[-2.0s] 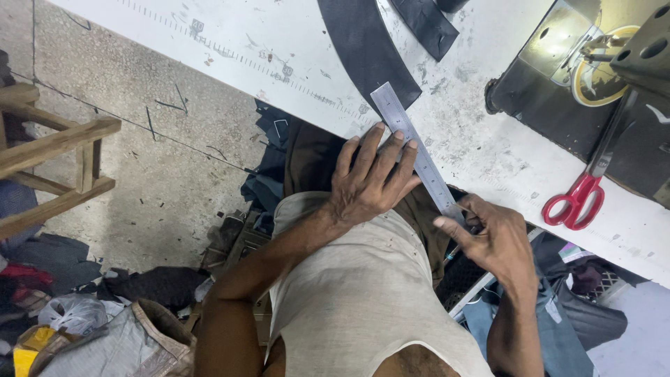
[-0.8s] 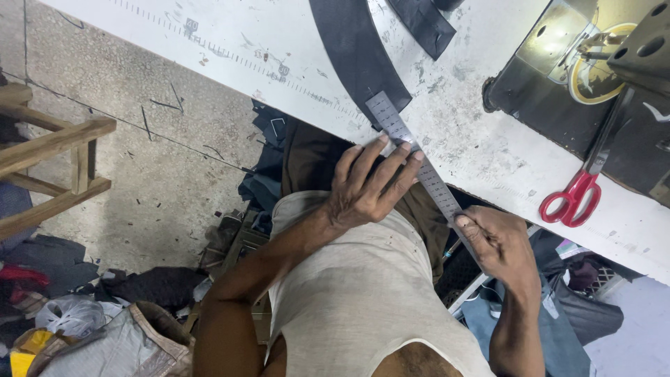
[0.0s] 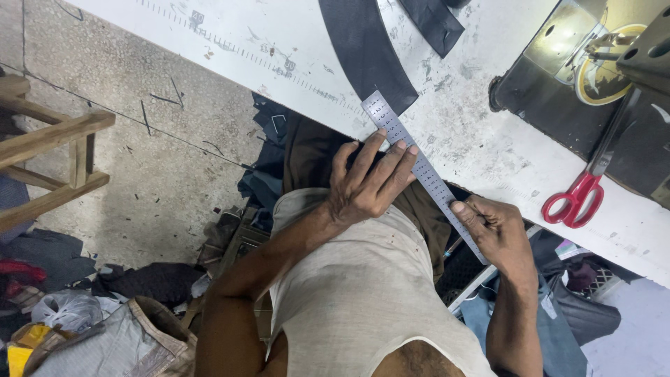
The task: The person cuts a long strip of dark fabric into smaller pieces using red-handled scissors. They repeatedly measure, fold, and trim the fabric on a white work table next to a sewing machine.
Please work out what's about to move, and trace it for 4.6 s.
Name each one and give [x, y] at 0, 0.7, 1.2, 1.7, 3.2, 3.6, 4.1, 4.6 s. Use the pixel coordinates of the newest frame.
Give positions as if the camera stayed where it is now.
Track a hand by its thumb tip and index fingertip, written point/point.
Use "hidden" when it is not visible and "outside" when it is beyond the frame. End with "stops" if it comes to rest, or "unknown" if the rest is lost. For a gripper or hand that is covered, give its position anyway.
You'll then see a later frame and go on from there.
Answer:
steel ruler: [425, 175] [428, 178] [446, 188] [445, 191] [436, 184] [458, 194] [637, 202] outside
wide curved dark fabric strip: [362, 47] [362, 47] [362, 47] [362, 47] [362, 47] [362, 47] [335, 13] [360, 44]
thin marking pen refill: hidden [475, 206] [500, 133] hidden [462, 93] [568, 180] [639, 238] hidden
left hand: [414, 173]/[414, 153] [413, 172]/[413, 153] [417, 170]/[416, 149] [420, 166]/[415, 149] [415, 165]/[412, 150] [441, 188]/[443, 169] [415, 123]/[419, 108] [443, 120]/[444, 83]
right hand: [454, 207]/[465, 229] [467, 208]/[471, 218] [485, 124]/[465, 136] [395, 85]/[390, 87] [434, 86]/[429, 89] [484, 236]/[486, 232] [615, 247]/[612, 253] [605, 194]/[625, 193]

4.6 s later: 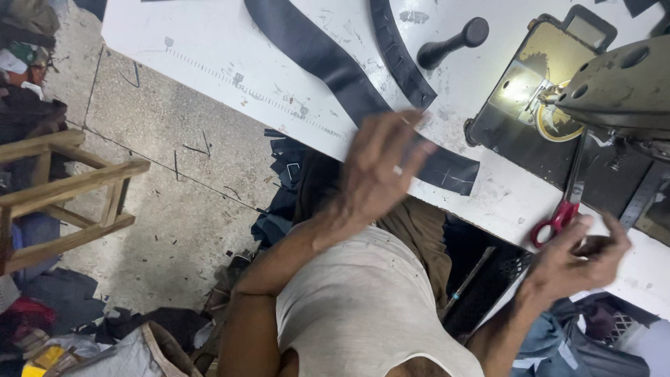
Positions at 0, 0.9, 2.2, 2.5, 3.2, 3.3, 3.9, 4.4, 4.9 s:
wide curved dark fabric strip: [356, 92] [399, 124] [336, 87] stops
narrow notched dark fabric strip: [394, 50] [394, 50] [368, 62] [370, 43] [355, 127] [350, 119] [343, 99] [313, 82] [311, 84]
red-handled scissors: [568, 204] [572, 193] [608, 181] stops
thin marking pen refill: hidden hidden [431, 137] [448, 151] [478, 178] [482, 181] hidden hidden [479, 180]
left hand: [427, 148]/[424, 120] [291, 35]/outside unknown
right hand: [585, 213]/[603, 212] [562, 206]/[578, 209] [419, 144]/[440, 147] [482, 164]/[508, 168] [486, 175]/[496, 162] [484, 171]/[495, 156] stops

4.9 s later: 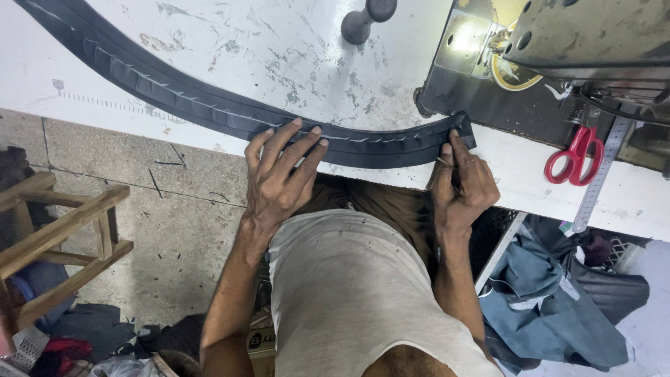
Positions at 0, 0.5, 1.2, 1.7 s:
narrow notched dark fabric strip: [222, 108] [226, 116] [227, 129] [227, 129]
thin marking pen refill: [444, 162] [438, 163] [356, 184] [352, 179]
left hand: [313, 157]/[324, 148] [322, 161]/[325, 150] [325, 167]/[328, 151] [236, 123]/[211, 98]
right hand: [447, 149]/[457, 133] [444, 147]/[453, 132] [359, 168]/[351, 150] [357, 167]/[344, 145]

